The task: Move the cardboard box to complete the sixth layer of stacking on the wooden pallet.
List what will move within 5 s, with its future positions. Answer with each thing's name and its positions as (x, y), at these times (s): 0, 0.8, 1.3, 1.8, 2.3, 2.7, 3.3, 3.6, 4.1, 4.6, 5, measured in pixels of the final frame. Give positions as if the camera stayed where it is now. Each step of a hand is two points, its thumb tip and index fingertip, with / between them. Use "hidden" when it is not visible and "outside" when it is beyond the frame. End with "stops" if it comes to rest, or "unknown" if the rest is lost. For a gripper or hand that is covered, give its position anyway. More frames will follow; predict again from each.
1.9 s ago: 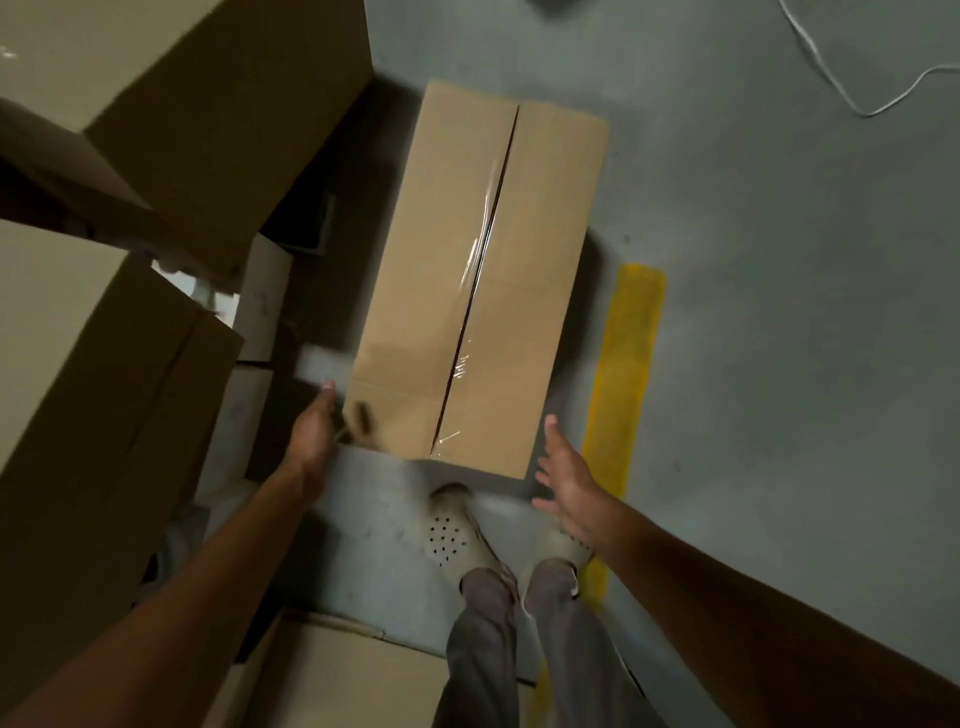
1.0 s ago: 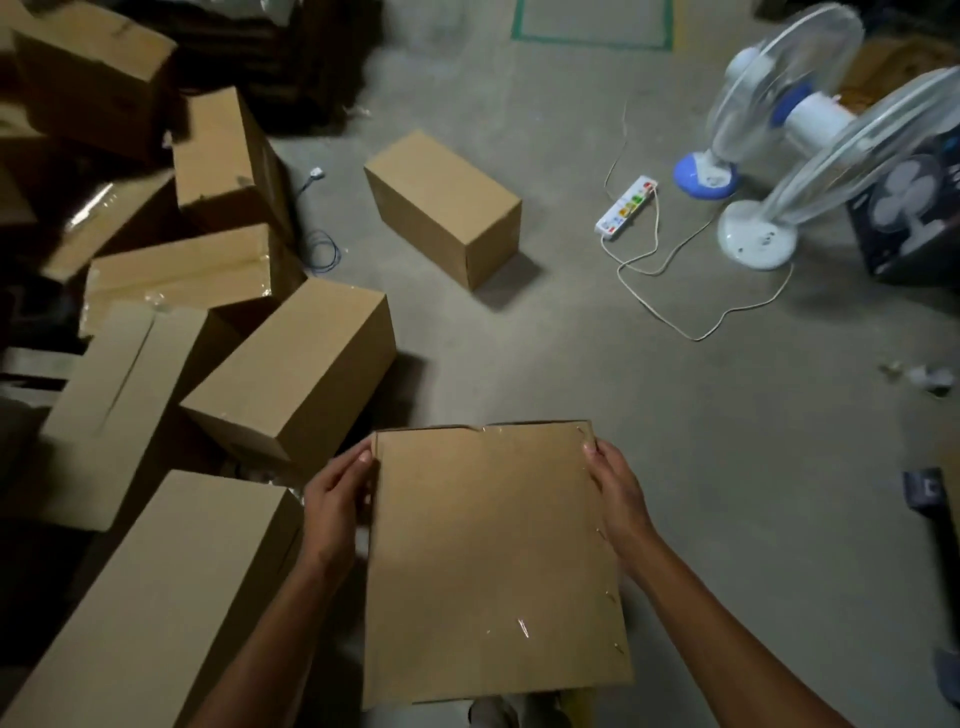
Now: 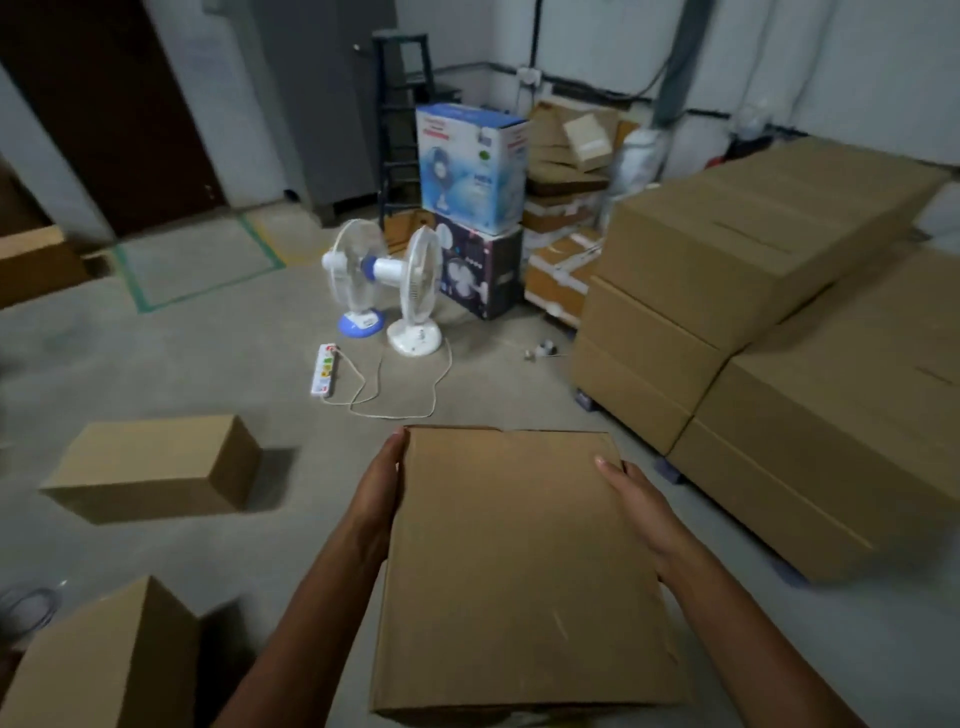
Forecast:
taped brown cardboard box: (522, 570) outside outside outside outside outside outside (954, 369) (945, 361) (939, 362) (936, 365)
left hand: (406, 431)/(445, 451) outside outside outside outside outside outside outside outside outside outside
right hand: (597, 456)/(595, 458) outside outside outside outside outside outside outside outside outside outside

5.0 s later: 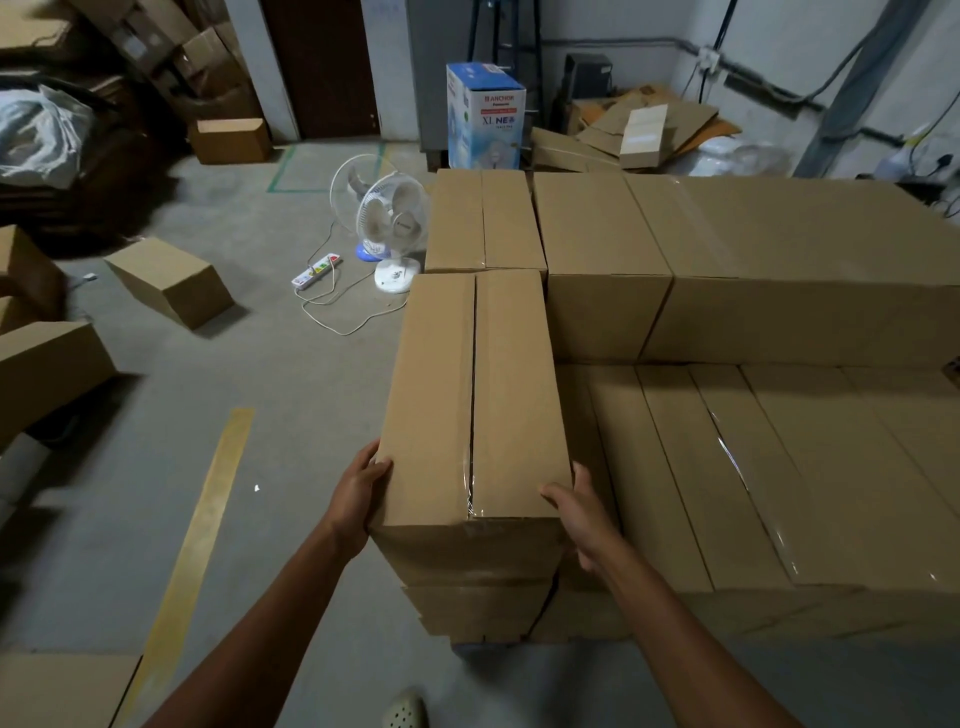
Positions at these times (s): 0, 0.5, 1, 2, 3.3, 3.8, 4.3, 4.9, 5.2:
taped brown cardboard box: (473, 428) (478, 429) (488, 428) (491, 430) (477, 394) stops
left hand: (386, 460)/(392, 443) (428, 454)/(407, 412) (434, 450)/(428, 415) (432, 448)/(434, 417) (83, 707)/(48, 650) outside outside outside outside
right hand: (543, 483)/(570, 456) (506, 466)/(522, 428) (509, 458)/(524, 427) (496, 455)/(526, 428) (225, 675)/(280, 589) outside/(8, 534) outside outside outside

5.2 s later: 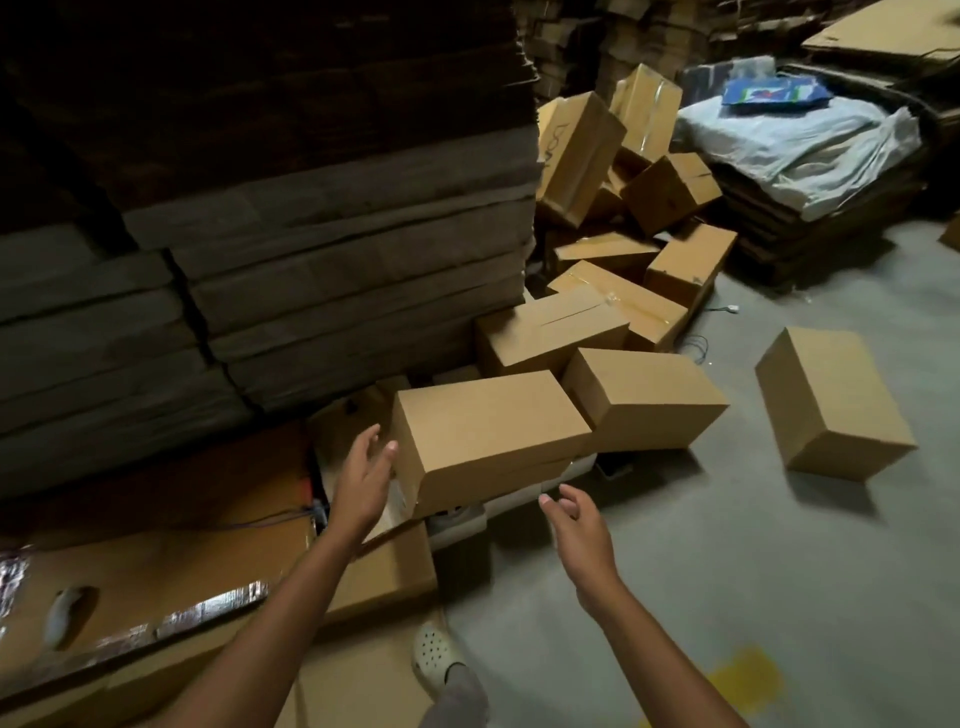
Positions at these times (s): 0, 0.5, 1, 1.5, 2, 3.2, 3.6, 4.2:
taped brown cardboard box: (489, 438) (489, 438) (487, 432) (496, 447) (465, 450) outside outside outside
left hand: (392, 445)/(378, 423) (368, 353)/(367, 360) (404, 367)/(396, 376) (417, 377)/(409, 384) (460, 308)/(471, 325) (918, 693)/outside unknown
right hand: (543, 499)/(558, 487) (471, 429)/(491, 440) (465, 442)/(462, 463) (473, 440)/(452, 467) (541, 403)/(525, 416) unknown

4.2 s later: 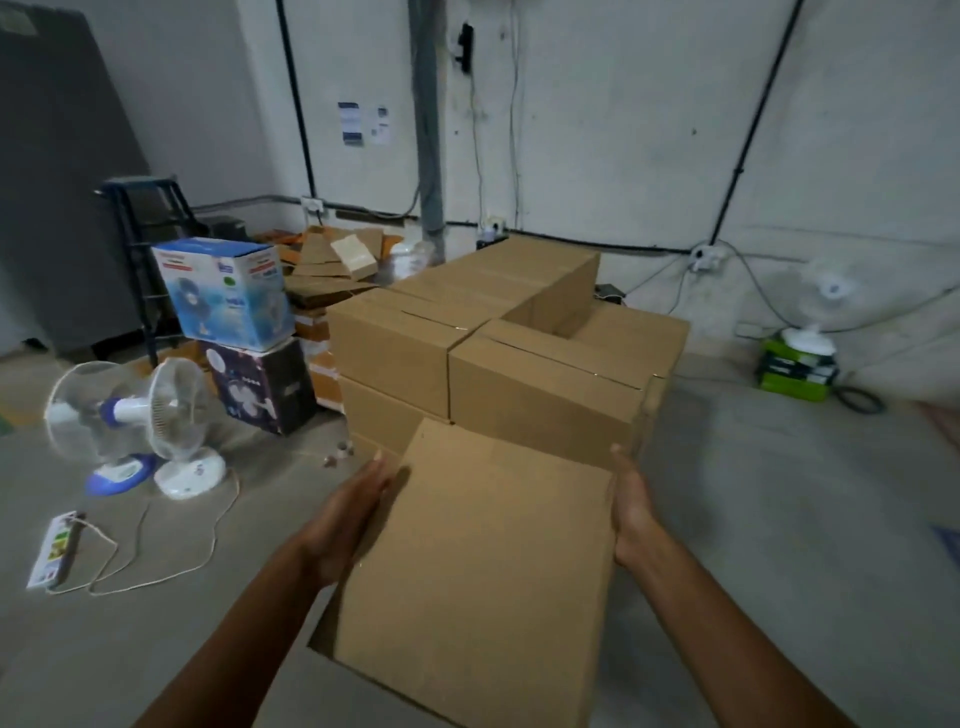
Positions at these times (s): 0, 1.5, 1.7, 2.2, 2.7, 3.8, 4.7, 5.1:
taped brown cardboard box: (477, 578) (866, 453) (851, 411) (764, 351) (702, 360) (619, 353) (610, 346) (607, 347)
left hand: (400, 454)/(430, 479) (828, 388)/(846, 396) (837, 360)/(823, 369) (784, 345)/(776, 344) (735, 348)/(726, 354) (674, 374)/(667, 374) (666, 376)/(628, 343) (666, 371)/(629, 345)
right hand: (605, 441)/(573, 464) outside (951, 386)/(937, 398) (849, 328)/(834, 335) (766, 333)/(751, 337) (677, 337)/(662, 329) (668, 348)/(645, 329) (669, 360)/(645, 335)

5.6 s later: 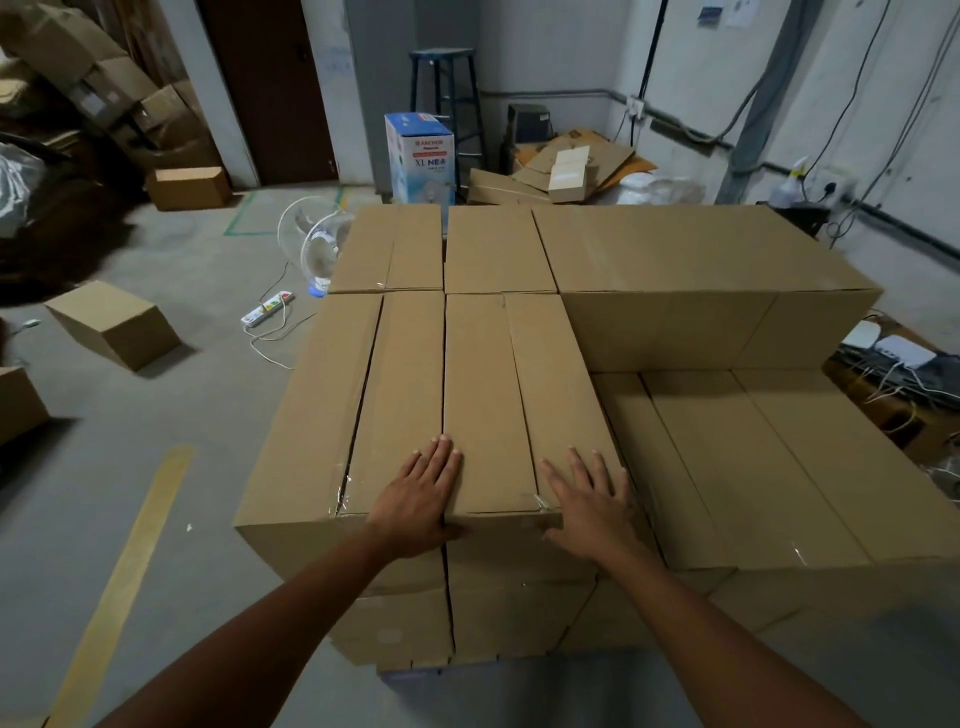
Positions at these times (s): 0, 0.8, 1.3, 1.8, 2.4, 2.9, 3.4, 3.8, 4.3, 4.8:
left hand: (472, 527)/(455, 440) (462, 529)/(452, 446) (462, 535)/(451, 440) (454, 552)/(442, 447) (449, 727)/(391, 598) outside outside outside outside outside
right hand: (541, 526)/(546, 452) (546, 521)/(545, 453) (535, 521)/(546, 455) (538, 527)/(557, 460) (525, 719)/(570, 609) outside outside outside outside outside

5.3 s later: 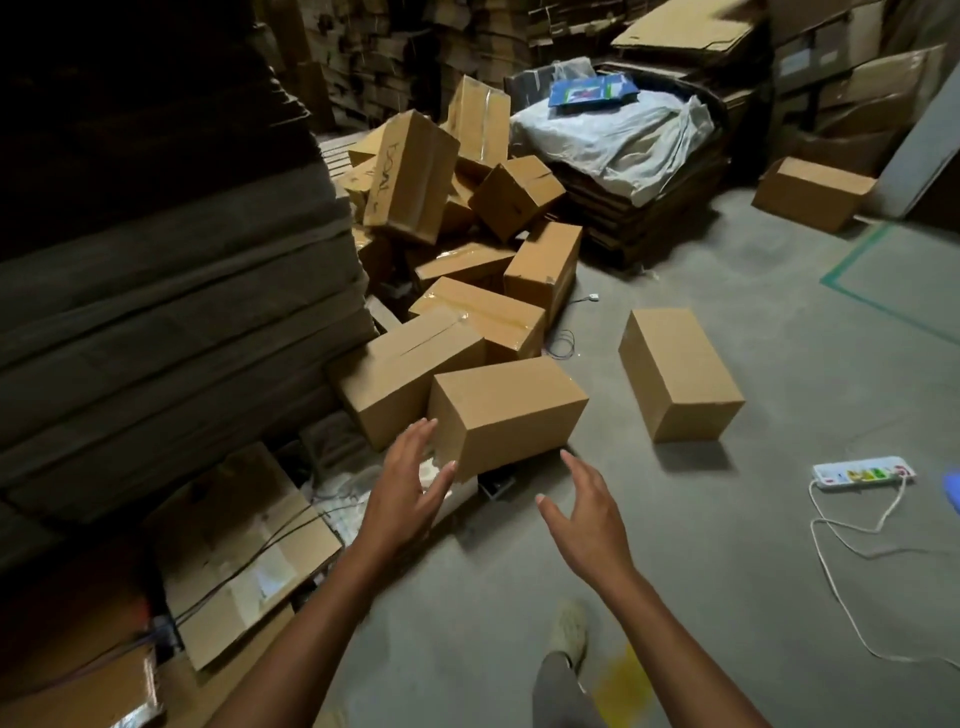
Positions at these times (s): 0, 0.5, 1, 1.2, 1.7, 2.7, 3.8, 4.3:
taped brown cardboard box: (506, 413) (506, 413) (502, 410) (503, 426) (508, 442) (561, 542) outside outside
left hand: (457, 461)/(434, 420) (489, 317)/(475, 303) (461, 320)/(461, 328) (465, 344)/(457, 351) (455, 375)/(447, 375) (570, 317)/(578, 355) unknown
right hand: (539, 494)/(565, 448) (542, 356)/(557, 338) (510, 375)/(520, 383) (497, 399)/(502, 412) (495, 404)/(489, 427) (632, 391)/(669, 424) unknown

